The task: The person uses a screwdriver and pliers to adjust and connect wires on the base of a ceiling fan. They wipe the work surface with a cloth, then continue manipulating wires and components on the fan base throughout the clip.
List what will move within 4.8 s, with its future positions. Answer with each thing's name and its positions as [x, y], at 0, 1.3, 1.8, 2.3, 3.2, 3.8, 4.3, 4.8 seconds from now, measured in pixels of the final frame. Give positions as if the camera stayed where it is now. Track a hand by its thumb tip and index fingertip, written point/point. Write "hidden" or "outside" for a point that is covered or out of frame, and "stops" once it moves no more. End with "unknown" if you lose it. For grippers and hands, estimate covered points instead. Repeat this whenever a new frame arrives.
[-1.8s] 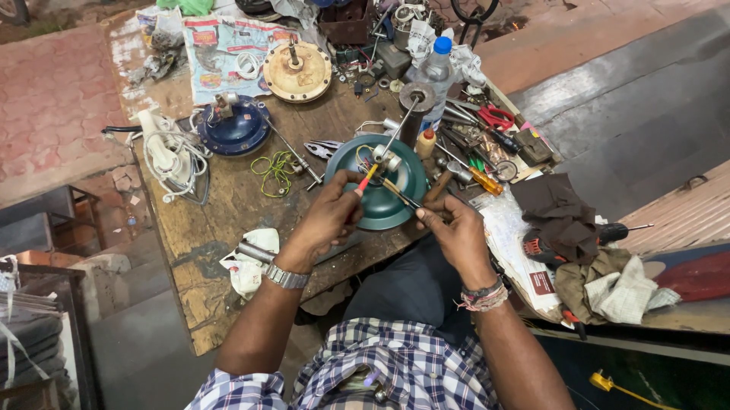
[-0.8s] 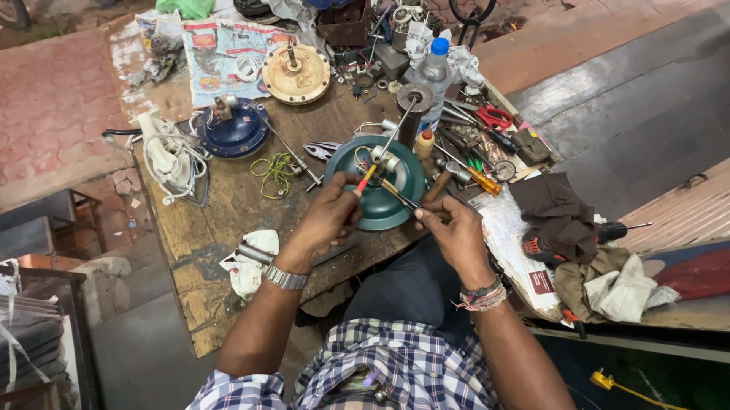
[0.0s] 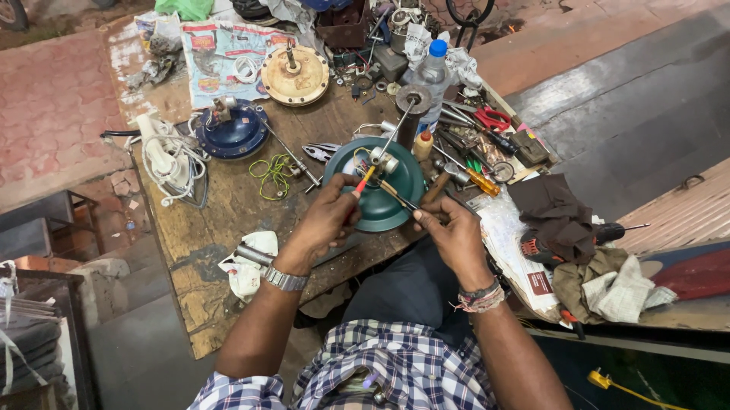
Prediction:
green ceiling fan motor: [374, 184] [373, 185] [375, 187] [352, 198] [321, 216] [314, 193] [318, 114] [335, 108]
red and yellow screwdriver: [371, 173] [369, 174] [367, 178] [350, 197] [320, 217] [316, 191] [323, 108] [318, 128]
pair of wired test probes: [404, 202] [462, 208] [461, 209] [464, 211] [406, 229] [402, 225] [403, 220] [405, 219]
left hand: [355, 196]/[362, 185] [362, 198]/[363, 190] [370, 206]/[364, 205] [357, 233]/[352, 222] [331, 250]/[327, 242] [328, 220]/[325, 210] [334, 128]/[332, 125] [316, 150]/[311, 149]
right hand: [419, 215]/[421, 212] [457, 222]/[450, 216] [459, 222]/[452, 224] [460, 225]/[451, 223] [407, 234]/[400, 239] [401, 234]/[394, 236] stops

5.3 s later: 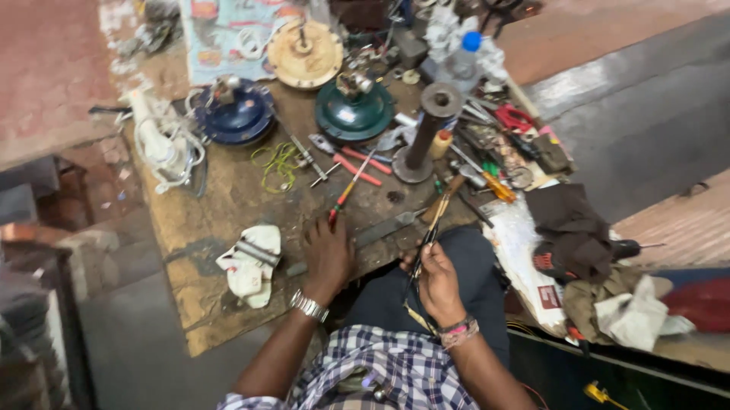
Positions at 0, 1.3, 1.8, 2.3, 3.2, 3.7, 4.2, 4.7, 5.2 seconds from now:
pair of wired test probes: [431, 231] [405, 257] [543, 390] hidden hidden hidden hidden hidden hidden
white printed wiping scrap: [251, 266] [251, 266] [251, 266] [248, 258] [273, 223] [380, 197] [403, 188] [405, 205] [402, 191]
left hand: [352, 246]/[340, 221] [423, 303]/[423, 299] outside [301, 233]/[283, 216] [284, 211]/[237, 175] [356, 185]/[353, 166] [394, 182]/[389, 173] [398, 187]/[391, 188] [387, 188]/[388, 185]
right hand: [425, 246]/[416, 243] outside unknown

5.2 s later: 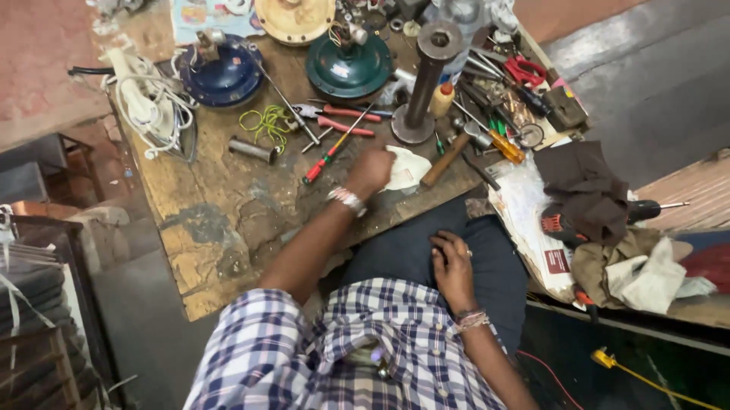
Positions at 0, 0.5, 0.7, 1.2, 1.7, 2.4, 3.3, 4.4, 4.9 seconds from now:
white printed wiping scrap: [406, 169] [359, 176] [368, 183] [371, 175] [380, 149] [389, 145] [393, 151] [390, 156] [377, 155]
left hand: [390, 165]/[392, 162] [345, 171]/[361, 163] [360, 175]/[378, 178] [369, 184]/[369, 176] [373, 155]/[372, 150] [386, 155]/[387, 146] [386, 160]/[383, 161] [387, 161]/[389, 151] [368, 162]/[369, 155]
right hand: [436, 250]/[433, 238] [419, 178]/[417, 157] [407, 178]/[400, 158] [400, 195]/[391, 177] [377, 229]/[367, 199] [440, 252]/[433, 237] stops

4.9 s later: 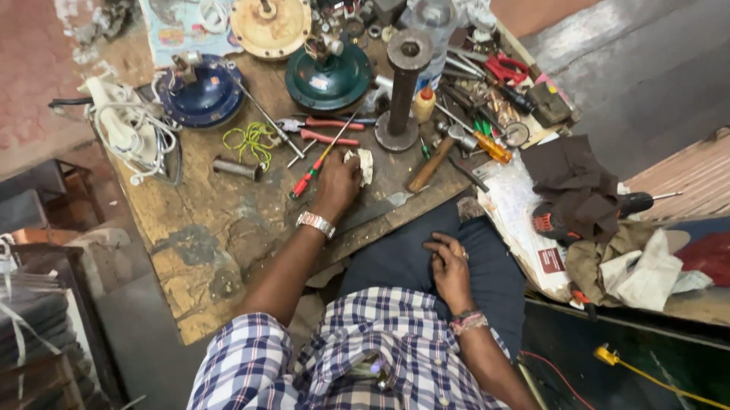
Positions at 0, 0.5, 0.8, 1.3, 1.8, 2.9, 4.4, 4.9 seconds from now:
white printed wiping scrap: [363, 166] [396, 180] [397, 182] [404, 173] [405, 174] [397, 170] hidden hidden
left hand: [356, 173]/[356, 166] [379, 161]/[374, 160] [387, 168]/[388, 166] [392, 178]/[394, 176] [396, 181]/[398, 180] [383, 159]/[384, 157] [397, 233]/[389, 209] [279, 198]/[273, 191]
right hand: [437, 258]/[426, 246] [438, 256]/[428, 243] [439, 260]/[428, 248] [441, 260]/[430, 249] [444, 261]/[431, 250] [444, 262]/[430, 246] outside [407, 246]/[403, 233]

